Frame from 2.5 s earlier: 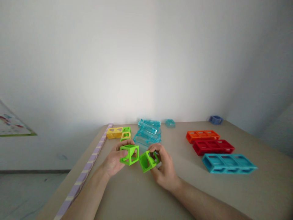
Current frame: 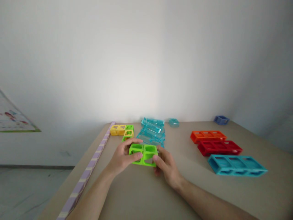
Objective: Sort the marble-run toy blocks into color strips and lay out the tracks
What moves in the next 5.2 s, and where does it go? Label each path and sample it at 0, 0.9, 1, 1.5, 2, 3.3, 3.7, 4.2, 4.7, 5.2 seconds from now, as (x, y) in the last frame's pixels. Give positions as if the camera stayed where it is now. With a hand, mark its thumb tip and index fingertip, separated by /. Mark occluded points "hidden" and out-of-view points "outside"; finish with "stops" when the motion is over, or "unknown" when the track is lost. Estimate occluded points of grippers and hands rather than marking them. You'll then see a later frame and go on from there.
green cube block: (136, 153) (140, 147) (140, 144) (145, 144) (145, 144) (136, 171) stops
green cube block: (150, 155) (154, 152) (152, 152) (146, 159) (145, 161) (137, 185) stops
green cube block: (129, 141) (129, 141) (129, 141) (129, 141) (129, 141) (128, 142) (126, 140) (123, 139) (118, 131) (147, 148)
left hand: (143, 154)/(142, 142) (143, 158)/(139, 135) (142, 155)/(137, 132) (143, 153)/(143, 140) (142, 154)/(144, 142) (125, 136)/(124, 136) (121, 138)/(127, 135) (118, 140)/(125, 134) (111, 131)/(113, 126) (143, 147)/(143, 145)
right hand: (153, 155)/(151, 158) (154, 153)/(152, 155) (151, 155)/(151, 155) (146, 158)/(146, 156) (147, 160)/(144, 157) (140, 191)/(138, 171) (141, 192)/(135, 168) (140, 191)/(136, 169) (153, 189)/(136, 172) (146, 163)/(150, 140)

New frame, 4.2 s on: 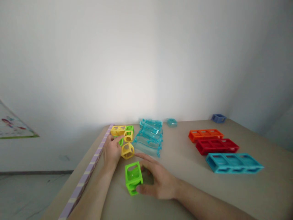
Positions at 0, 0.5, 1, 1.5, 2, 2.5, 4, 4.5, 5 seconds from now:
green cube block: (134, 173) (133, 174) (133, 174) (133, 174) (135, 166) (140, 165) (135, 154) stops
green cube block: (135, 188) (136, 189) (136, 189) (136, 189) (137, 180) (142, 177) (135, 173) stops
green cube block: (121, 142) (116, 133) (143, 150) (141, 154) (150, 156) (154, 160) (149, 155) (148, 157) (149, 158)
left hand: (116, 143)/(123, 136) (109, 133)/(110, 129) (140, 149)/(141, 146) (141, 149)/(144, 147) (137, 169)/(143, 157) (138, 164)/(149, 155) (142, 152)/(137, 151) (141, 154)/(136, 151) (142, 156)/(135, 153)
right hand: (139, 194)/(134, 171) (151, 191)/(134, 174) (144, 164)/(147, 142) (143, 168)/(147, 153) (146, 165)/(156, 164) (155, 162)/(158, 155) (152, 161)/(155, 157) (153, 163)/(154, 159) (154, 164)/(155, 160)

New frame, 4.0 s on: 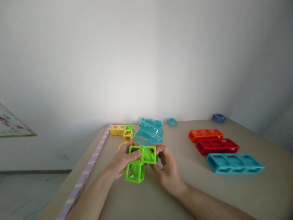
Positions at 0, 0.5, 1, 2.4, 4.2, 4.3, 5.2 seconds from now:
green cube block: (135, 154) (134, 155) (135, 156) (136, 174) stops
green cube block: (135, 173) (134, 174) (135, 174) (143, 193) stops
green cube block: (149, 155) (148, 157) (149, 157) (146, 164) stops
green cube block: (129, 128) (129, 128) (129, 128) (129, 128) (128, 137) (128, 138) (124, 141)
yellow two-cube strip: (118, 130) (118, 130) (118, 130) (118, 130) (132, 130) (132, 130) (131, 135)
left hand: (142, 152)/(137, 150) (141, 153)/(135, 151) (142, 156)/(134, 152) (117, 140)/(121, 132) (129, 134)/(130, 139) unknown
right hand: (152, 161)/(155, 157) (152, 163)/(154, 159) (153, 163)/(155, 160) (152, 168)/(149, 163) stops

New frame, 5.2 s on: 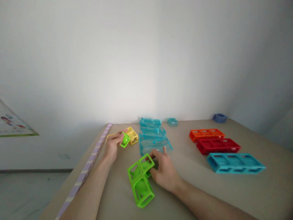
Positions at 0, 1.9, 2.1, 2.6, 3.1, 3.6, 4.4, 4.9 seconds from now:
green cube block: (136, 173) (130, 184) (130, 184) (130, 184) (130, 184) (131, 183) (129, 162) (136, 163)
green cube block: (143, 193) (140, 199) (140, 199) (140, 199) (140, 199) (140, 199) (142, 169) (149, 169)
green cube block: (146, 164) (140, 172) (140, 172) (140, 172) (140, 172) (143, 174) (135, 147) (139, 149)
green cube block: (125, 140) (119, 135) (125, 137) (135, 142) (144, 158) (156, 156) (159, 152) (154, 151)
yellow two-cube strip: (132, 135) (127, 130) (124, 131) stops
left hand: (123, 134)/(118, 144) (114, 129)/(115, 141) (118, 131)/(118, 143) (130, 145)/(132, 151) (135, 148)/(135, 155) (145, 168)/(145, 164) (134, 143)/(131, 145) (140, 149)/(139, 147)
right hand: (152, 167)/(148, 163) (131, 127)/(127, 122) (133, 140)/(124, 127) (158, 152)/(156, 151) (146, 173)/(147, 157) (151, 167)/(154, 161) (152, 163)/(161, 151) (151, 156)/(157, 144)

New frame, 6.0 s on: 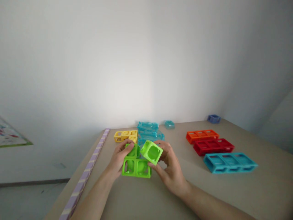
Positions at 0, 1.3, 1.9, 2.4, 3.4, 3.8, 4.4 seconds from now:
green cube block: (130, 167) (133, 169) (133, 170) (135, 172) (136, 166) stops
green cube block: (143, 169) (146, 169) (147, 169) (148, 171) (149, 166) stops
green cube block: (152, 152) (146, 153) (145, 153) (147, 153) (149, 150) stops
left hand: (134, 144)/(134, 146) (137, 148)/(131, 150) (138, 151)/(132, 152) (142, 161)/(139, 143) (144, 159)/(136, 133) (144, 160)/(136, 132) (140, 154)/(138, 137)
right hand: (151, 163)/(155, 148) (151, 160)/(150, 143) (146, 183)/(150, 143) (148, 168)/(151, 142) (153, 157)/(154, 143) stops

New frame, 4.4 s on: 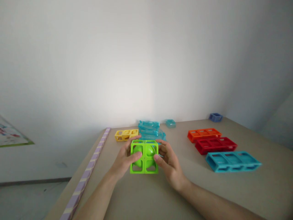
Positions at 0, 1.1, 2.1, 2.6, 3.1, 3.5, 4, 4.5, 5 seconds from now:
green cube block: (137, 166) (138, 167) (135, 169) (135, 171) (134, 171) (134, 172) (139, 164) stops
green cube block: (151, 166) (152, 165) (149, 171) (149, 172) (148, 171) (148, 172) (153, 165) stops
green cube block: (137, 149) (135, 151) (135, 153) (134, 154) (134, 153) (134, 154) (139, 148) stops
green cube block: (152, 149) (149, 148) (148, 153) (148, 154) (148, 153) (147, 154) (153, 148) stops
left hand: (141, 153)/(139, 136) (145, 156)/(138, 135) (140, 149)/(141, 145) (141, 150)/(142, 146) (141, 149)/(142, 147) (140, 149)/(141, 147) (147, 157)/(146, 143) (145, 155)/(144, 145) (146, 158)/(143, 142)
right hand: (156, 155)/(156, 142) (154, 154)/(154, 149) unknown

